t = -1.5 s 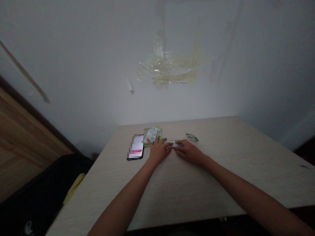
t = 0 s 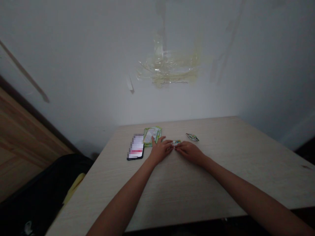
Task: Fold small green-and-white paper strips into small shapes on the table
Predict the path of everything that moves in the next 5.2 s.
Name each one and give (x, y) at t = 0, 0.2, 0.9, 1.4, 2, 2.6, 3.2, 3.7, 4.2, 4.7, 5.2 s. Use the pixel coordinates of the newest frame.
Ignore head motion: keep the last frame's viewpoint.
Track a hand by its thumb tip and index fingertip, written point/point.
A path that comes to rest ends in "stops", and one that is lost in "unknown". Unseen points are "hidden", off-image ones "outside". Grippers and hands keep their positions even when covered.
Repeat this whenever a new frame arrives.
right hand: (178, 150)/(174, 150) (177, 150)/(174, 151) (178, 150)/(174, 150) (178, 150)/(174, 150) (178, 148)/(177, 150) (182, 142)/(182, 143) (182, 143)/(181, 145) (180, 148)/(178, 149) (181, 145)/(180, 145) (181, 143)/(179, 142) (180, 147)/(178, 150)

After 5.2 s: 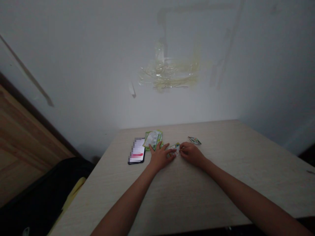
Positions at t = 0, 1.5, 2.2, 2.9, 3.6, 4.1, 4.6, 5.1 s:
right hand: (181, 151)/(180, 154) (182, 153)/(179, 155) (182, 154)/(180, 155) (182, 146)/(182, 148) (181, 148)/(180, 149) (182, 153)/(180, 155) (182, 156)/(180, 159) (182, 153)/(177, 153)

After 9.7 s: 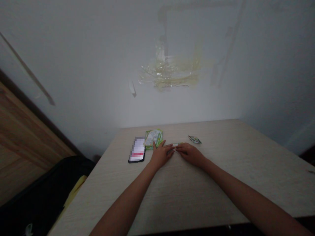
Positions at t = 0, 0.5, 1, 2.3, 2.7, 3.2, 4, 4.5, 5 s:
left hand: (174, 152)/(175, 148) (173, 152)/(175, 148) (174, 155)/(177, 152) (175, 157)/(178, 154) (175, 155)/(178, 155) (175, 157)/(178, 155) (174, 155)/(177, 153) stops

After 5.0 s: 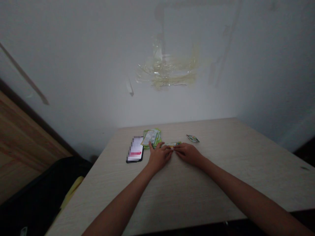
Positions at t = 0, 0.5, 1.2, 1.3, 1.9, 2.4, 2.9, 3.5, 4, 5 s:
left hand: (172, 153)/(174, 151) (170, 152)/(173, 150) (166, 150)/(168, 148) (167, 151)/(168, 148) (169, 152)/(170, 149) (171, 153)/(173, 150) (170, 151)/(172, 151) (172, 153)/(170, 151) (172, 154)/(171, 151) (174, 154)/(175, 152)

